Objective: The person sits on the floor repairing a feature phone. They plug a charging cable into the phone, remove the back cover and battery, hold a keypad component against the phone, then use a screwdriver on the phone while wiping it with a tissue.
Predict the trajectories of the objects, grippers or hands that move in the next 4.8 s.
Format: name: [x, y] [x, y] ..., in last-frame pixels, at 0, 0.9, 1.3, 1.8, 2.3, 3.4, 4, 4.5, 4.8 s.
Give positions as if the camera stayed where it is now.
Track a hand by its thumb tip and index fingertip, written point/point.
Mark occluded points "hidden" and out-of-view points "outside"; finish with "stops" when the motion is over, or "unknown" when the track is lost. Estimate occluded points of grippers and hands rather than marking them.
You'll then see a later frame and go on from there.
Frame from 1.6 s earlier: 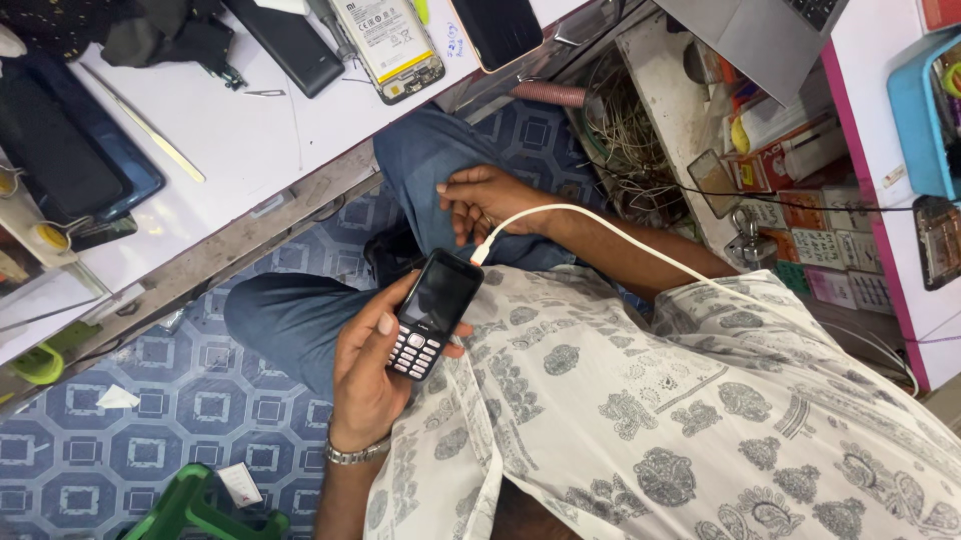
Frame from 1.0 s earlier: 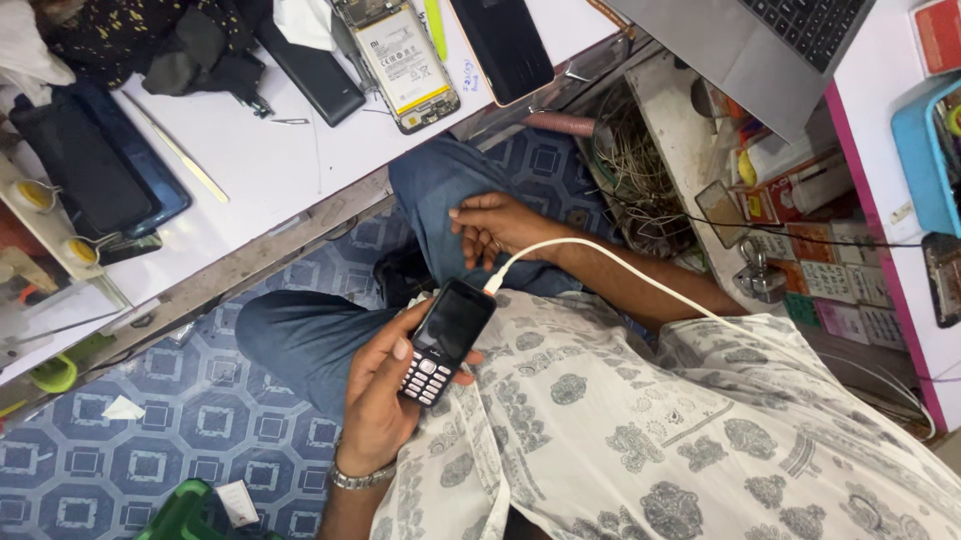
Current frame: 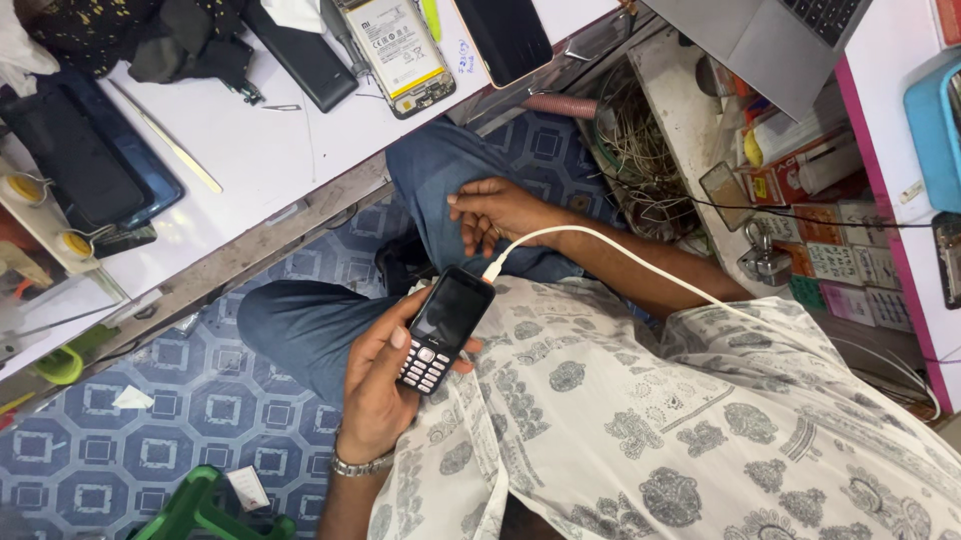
black feature phone: [444, 330] [456, 330] [457, 332] [462, 333] [463, 334] [449, 348] [449, 354] [451, 356] [443, 349]
white charging cable: [709, 300] [734, 306] [738, 309] [744, 313] [749, 314] [730, 333] [730, 353] [735, 351] [756, 329]
left hand: [397, 326]/[435, 287] [414, 324]/[446, 287] [415, 326]/[448, 290] [419, 326]/[452, 290] [420, 327]/[454, 290] [402, 342]/[440, 307] [403, 344]/[444, 311] [401, 346]/[445, 312] [395, 340]/[436, 308]
right hand: [444, 196]/[449, 218] [455, 195]/[459, 217] [456, 194]/[460, 218] [460, 195]/[462, 218] [460, 196]/[465, 219] [516, 300]/[499, 285] [515, 323]/[500, 308] [521, 318]/[509, 308] [653, 166]/[594, 189]

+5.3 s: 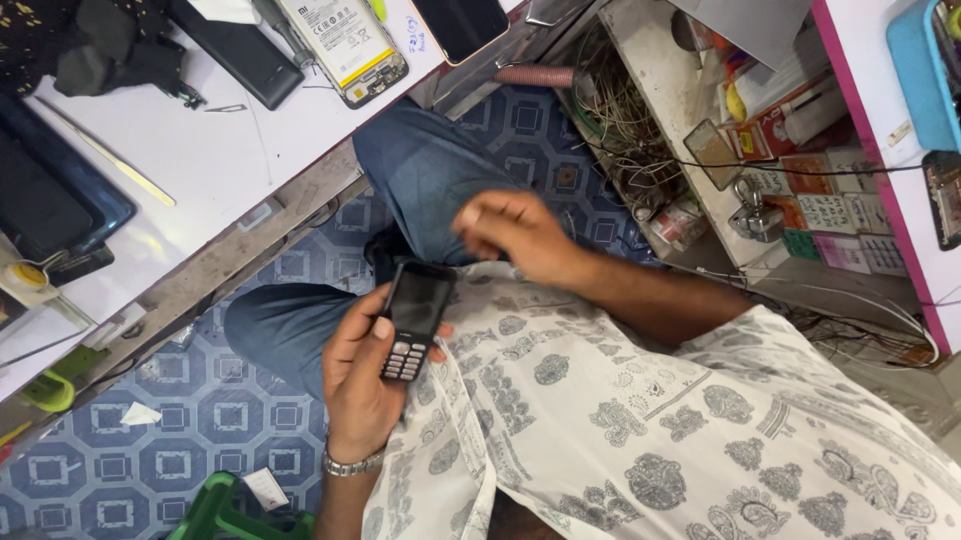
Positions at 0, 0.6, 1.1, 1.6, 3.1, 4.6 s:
black feature phone: [414, 321] [404, 310] [401, 312] [393, 315] [393, 267] [343, 268]
white and black phone battery: hidden hidden hidden hidden [403, 271] [350, 279]
left hand: [379, 323]/[400, 284] [369, 324]/[402, 294] [371, 327]/[402, 295] [366, 332]/[391, 291] [456, 319]/[400, 274] [336, 337]/[323, 331]
right hand: [472, 216]/[459, 233] [400, 279]/[399, 278] [412, 276]/[408, 279] [408, 277]/[417, 276] [414, 232]/[388, 267] [412, 255]/[375, 269]

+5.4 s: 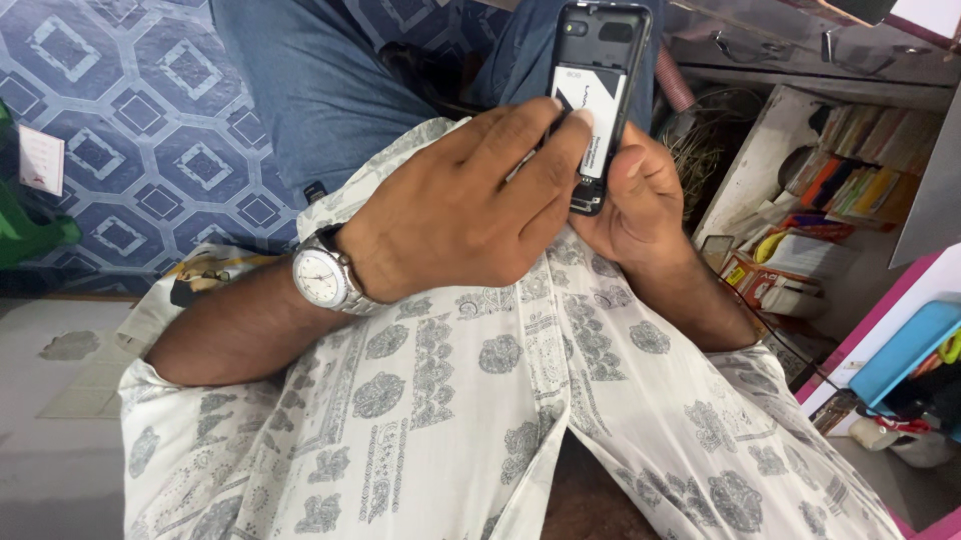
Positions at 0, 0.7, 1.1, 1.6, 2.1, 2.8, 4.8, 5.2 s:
black feature phone: [595, 108] [598, 120] [638, 121] [648, 121] [617, 129] [581, 117] [466, 143] [457, 138]
white and black phone battery: [584, 123] [580, 132] [597, 215] [611, 198] [604, 154] [575, 144] [469, 159] [460, 153]
left hand: [551, 189]/[547, 155] [528, 166]/[562, 121] [566, 259]/[558, 247] [578, 251]/[574, 260] [569, 220]/[582, 209] [562, 186]/[571, 110] [470, 164]/[465, 73] [479, 177]/[443, 57]
right hand: [641, 160]/[576, 125] [674, 152]/[568, 130] [712, 166]/[590, 141] [694, 197]/[597, 138] [662, 193]/[570, 139] [621, 184]/[577, 129] unknown

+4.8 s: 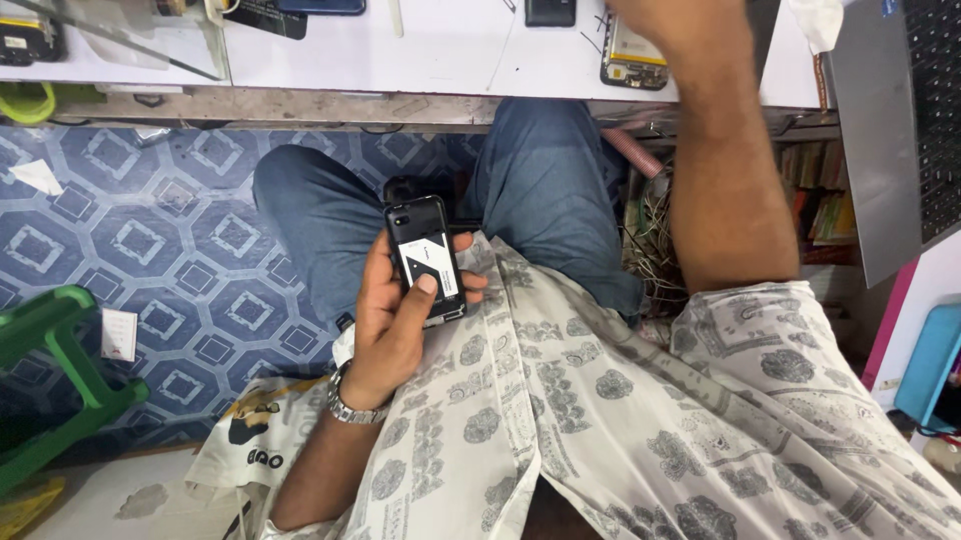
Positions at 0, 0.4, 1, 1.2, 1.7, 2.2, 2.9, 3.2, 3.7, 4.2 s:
black feature phone: [425, 261] [418, 258] [423, 257] [422, 255] [430, 241] [425, 231] [420, 200] [417, 189] [430, 180] [415, 222]
white and black phone battery: [429, 272] [423, 268] [427, 267] [428, 264] [433, 246] [427, 238] [423, 207] [419, 196] [430, 185] [416, 234]
small grey screwdriver: hidden hidden [628, 127] [590, 162] [527, 228] [520, 220] [473, 215] [510, 174] [567, 171] [545, 186]
left hand: [429, 276]/[417, 214] [440, 283]/[399, 207] [444, 287]/[375, 197] [442, 286]/[412, 222] [473, 269]/[474, 251] [460, 257]/[466, 242] [471, 243]/[467, 218] [465, 226]/[468, 207] [469, 208]/[477, 186] [431, 234]/[388, 151]

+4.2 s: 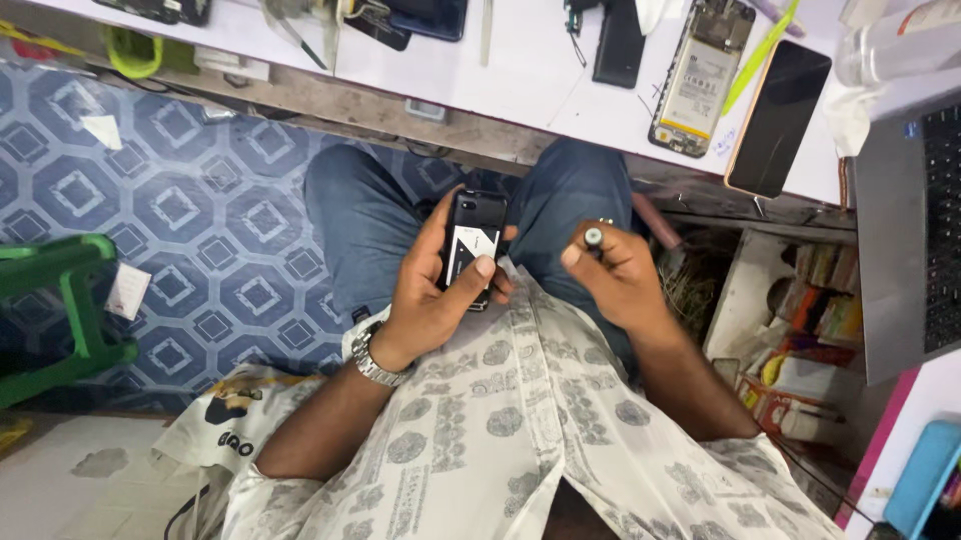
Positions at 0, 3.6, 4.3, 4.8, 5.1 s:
black feature phone: [473, 247] [426, 237] [466, 236] stops
white and black phone battery: [471, 258] [426, 245] [466, 245] stops
small grey screwdriver: [593, 240] hidden [554, 258] [564, 255] [562, 258]
left hand: [486, 260]/[463, 181] [432, 238]/[422, 191] [472, 244]/[463, 187] [463, 251]/[446, 191] [468, 247]/[453, 188]

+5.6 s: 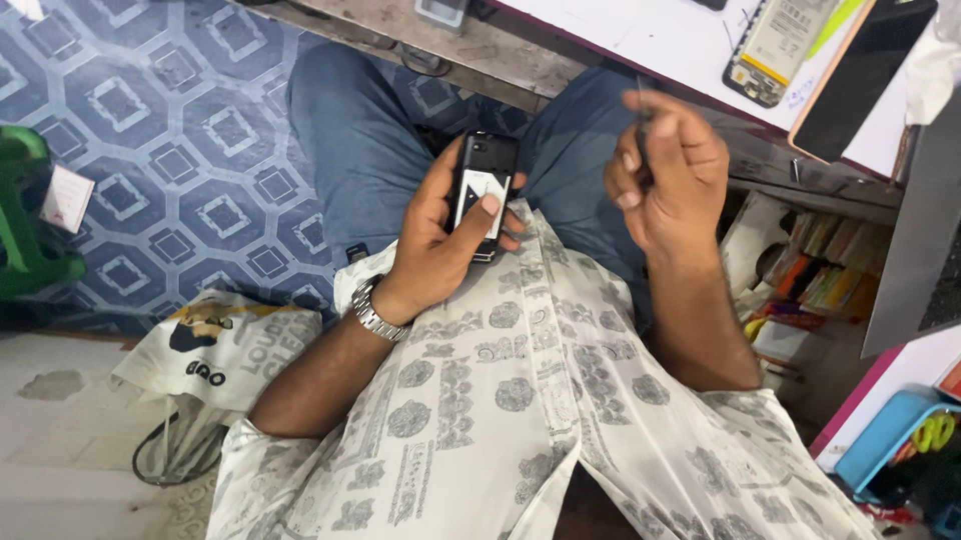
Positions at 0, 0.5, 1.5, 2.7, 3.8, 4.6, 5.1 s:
black feature phone: [482, 195] [474, 193] [463, 193] [475, 194] [488, 195] stops
small grey screwdriver: [644, 138] [656, 111] [708, 360] [627, 267] [663, 272] [670, 270] [657, 284]
left hand: [492, 200]/[479, 130] [484, 196]/[473, 131] [470, 188]/[470, 154] [482, 189]/[484, 159] [497, 194]/[499, 157] stops
right hand: [670, 121]/[635, 109] [655, 134]/[649, 105] [718, 369]/[690, 360] [649, 273]/[622, 269] [677, 279]/[652, 295] [684, 278]/[642, 285] [653, 288]/[629, 280]

